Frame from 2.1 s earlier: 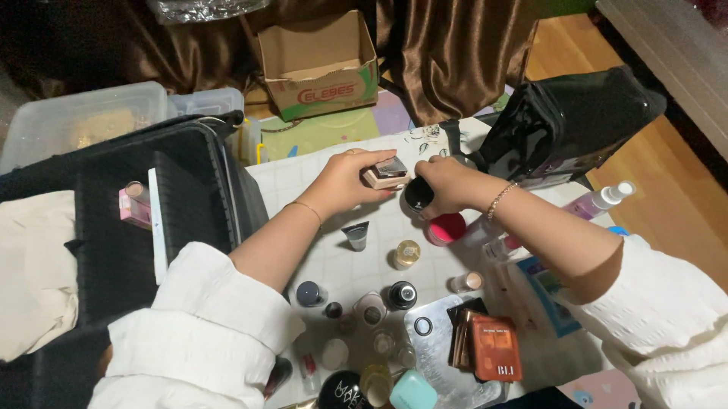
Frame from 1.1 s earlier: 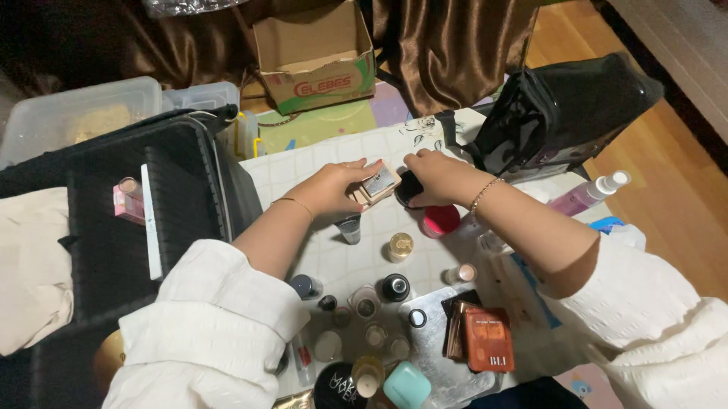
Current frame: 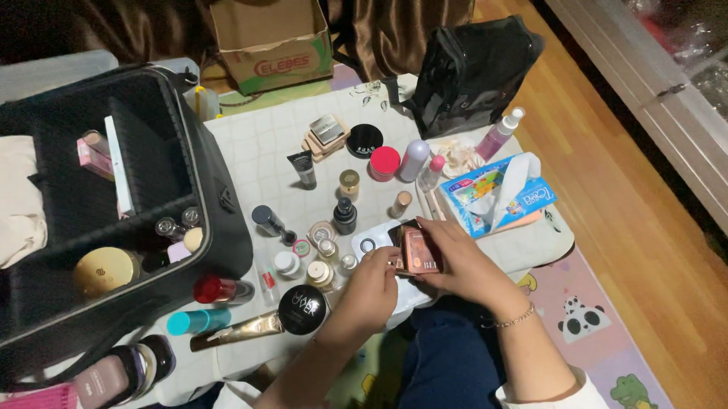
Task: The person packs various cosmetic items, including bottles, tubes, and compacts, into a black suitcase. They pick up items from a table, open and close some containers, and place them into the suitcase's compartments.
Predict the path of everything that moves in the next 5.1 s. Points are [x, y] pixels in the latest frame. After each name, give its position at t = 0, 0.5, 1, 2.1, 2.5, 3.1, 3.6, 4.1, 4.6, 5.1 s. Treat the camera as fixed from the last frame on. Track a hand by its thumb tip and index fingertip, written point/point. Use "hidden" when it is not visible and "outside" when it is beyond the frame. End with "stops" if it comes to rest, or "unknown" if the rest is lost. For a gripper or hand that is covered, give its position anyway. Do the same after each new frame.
orange BLP compact: [420, 251] [415, 257] [384, 264] [403, 248] [402, 246] [408, 247] [408, 247] [408, 247] hidden hidden
bronze ESQA compact: hidden hidden [410, 251] [444, 236] [440, 237] [377, 295] [224, 349] [38, 382] outside outside
bronze ESQA compact: hidden hidden hidden hidden hidden [362, 292] [213, 341] [86, 331] outside outside
left hand: [392, 272]/[402, 251] [410, 270]/[403, 256] [382, 280]/[377, 260] [414, 256]/[399, 245] [407, 260]/[395, 241] [362, 312]/[372, 278] [167, 380]/[202, 334] outside/[8, 377] outside outside
right hand: [423, 283]/[416, 219] [415, 294]/[411, 220] [416, 286]/[412, 219] [446, 271]/[465, 203] [443, 271]/[458, 207] [383, 349]/[369, 265] outside/[157, 337] outside outside outside

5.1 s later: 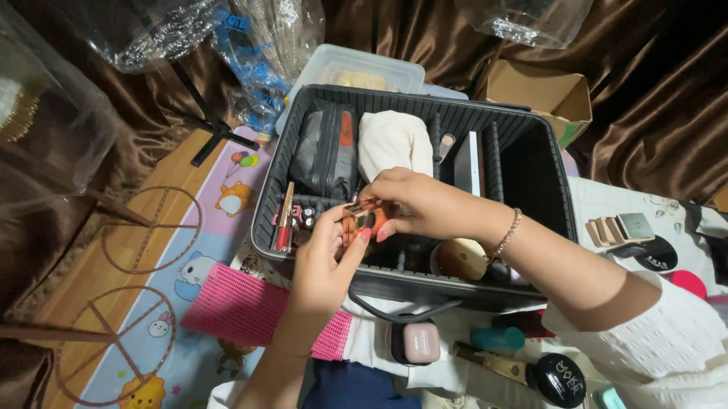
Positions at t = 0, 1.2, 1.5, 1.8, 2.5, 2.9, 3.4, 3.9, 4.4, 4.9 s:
bronze ESQA compact: [369, 218] [377, 246] [381, 256] hidden hidden hidden [389, 254] stops
bronze ESQA compact: [353, 222] [329, 220] [330, 221] [329, 220] [330, 218] [331, 221] [353, 227] [355, 237] hidden hidden
left hand: [367, 238]/[355, 203] [319, 228]/[312, 222] [320, 227]/[309, 220] [322, 225]/[312, 218] [320, 225]/[313, 218] [322, 228]/[315, 220] [350, 237]/[345, 226] [337, 243]/[338, 226] [344, 247]/[348, 234] [339, 244]/[346, 232]
right hand: [376, 241]/[371, 209] [389, 238]/[378, 243] [394, 231]/[385, 247] [376, 240]/[388, 248] [381, 246]/[396, 262] [380, 255]/[389, 262] [384, 234]/[359, 213] [375, 221]/[360, 221] [376, 243]/[384, 253] [365, 241]/[376, 247]

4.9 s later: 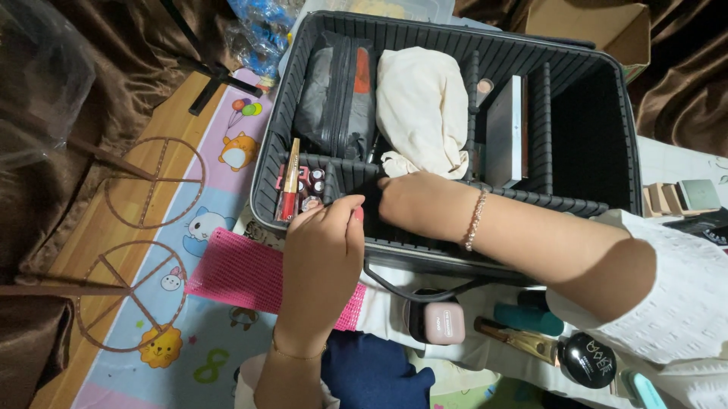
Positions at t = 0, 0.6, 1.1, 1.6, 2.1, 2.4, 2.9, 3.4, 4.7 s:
left hand: [357, 213]/[365, 197] [356, 214]/[365, 197] [378, 235]/[386, 206] [565, 339]/[578, 303] outside outside outside outside outside
right hand: [385, 204]/[397, 211] [386, 211]/[403, 224] [479, 240]/[445, 218] [673, 339]/[632, 307] outside outside outside outside outside

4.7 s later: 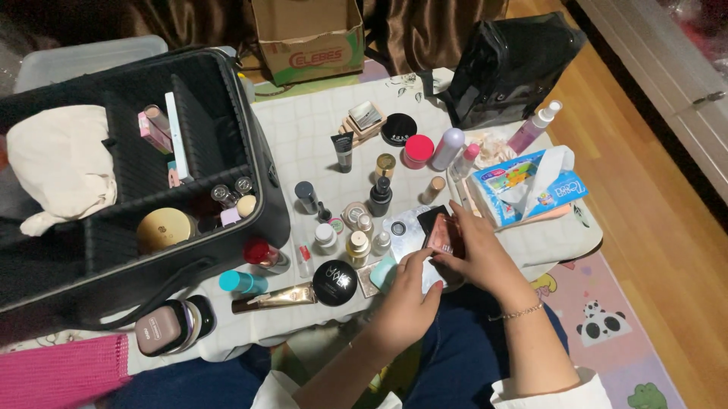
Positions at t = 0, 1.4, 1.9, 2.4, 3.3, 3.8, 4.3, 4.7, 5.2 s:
orange BLP compact: [442, 236] [448, 242] [435, 248] [429, 250] [434, 262] [424, 261] [429, 263] [430, 262] [423, 254]
left hand: [440, 287]/[432, 251] [436, 260]/[427, 244] [429, 260]/[428, 251] [422, 264]/[424, 254] [427, 277]/[436, 269] [423, 272]/[419, 256] [432, 274]/[409, 249] [428, 269]/[413, 244] [423, 260]/[412, 241]
right hand: [440, 260]/[451, 203] [446, 273]/[454, 204] [453, 284]/[465, 207] [443, 271]/[445, 215] [480, 217]/[453, 233] [478, 213]/[465, 223] [474, 220]/[471, 196] [470, 226]/[469, 201] [470, 229]/[470, 205]

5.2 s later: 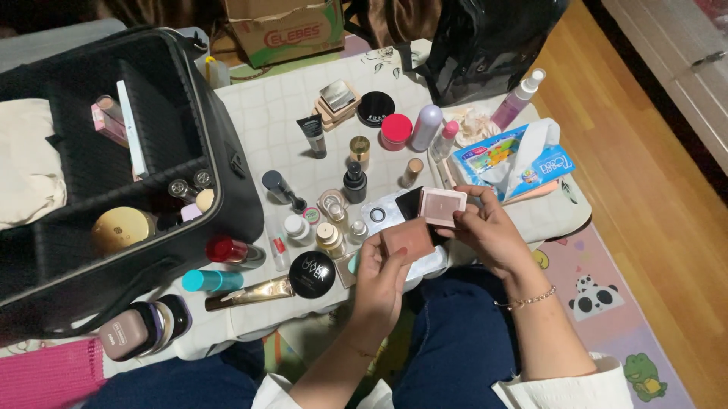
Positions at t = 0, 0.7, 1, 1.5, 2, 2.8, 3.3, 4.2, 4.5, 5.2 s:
orange BLP compact: [407, 241] [406, 227] [402, 227] [403, 230] [403, 236] [327, 312] [177, 339] outside outside outside
pinkish-brown BLP compact: [442, 207] [445, 206] [445, 206] [443, 208] [445, 214] [366, 283] [227, 309] outside hidden hidden
left hand: [407, 248]/[396, 227] [399, 245]/[399, 227] [400, 246]/[399, 229] [401, 253]/[400, 233] [403, 263]/[395, 242] [321, 325]/[314, 279] [166, 347]/[159, 300] outside outside outside
right hand: [455, 213]/[456, 187] [460, 216]/[463, 189] [460, 216]/[465, 192] [458, 220]/[459, 194] [447, 232]/[452, 202] [373, 307]/[362, 274] [221, 328]/[213, 290] outside [12, 264]/[12, 270] [87, 260]/[112, 254]

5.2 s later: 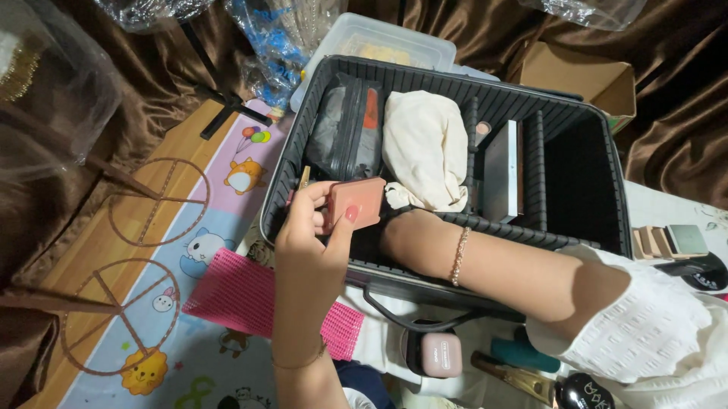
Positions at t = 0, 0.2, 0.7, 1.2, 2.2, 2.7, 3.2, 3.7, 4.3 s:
orange BLP compact: [355, 204] [353, 206] [360, 203] [380, 206] [399, 234] [407, 245] stops
left hand: [354, 213]/[336, 190] [351, 214]/[333, 191] [351, 217]/[336, 193] [359, 219]/[350, 192] [349, 215]/[358, 193] [349, 215]/[364, 196] [461, 291]/[474, 263] [626, 406]/[651, 360] outside
right hand: [378, 244]/[395, 250] [384, 243]/[398, 252] [407, 203]/[382, 164] [402, 207]/[386, 189] [387, 235]/[395, 242] [432, 238]/[390, 243] [590, 308]/[514, 270] outside outside

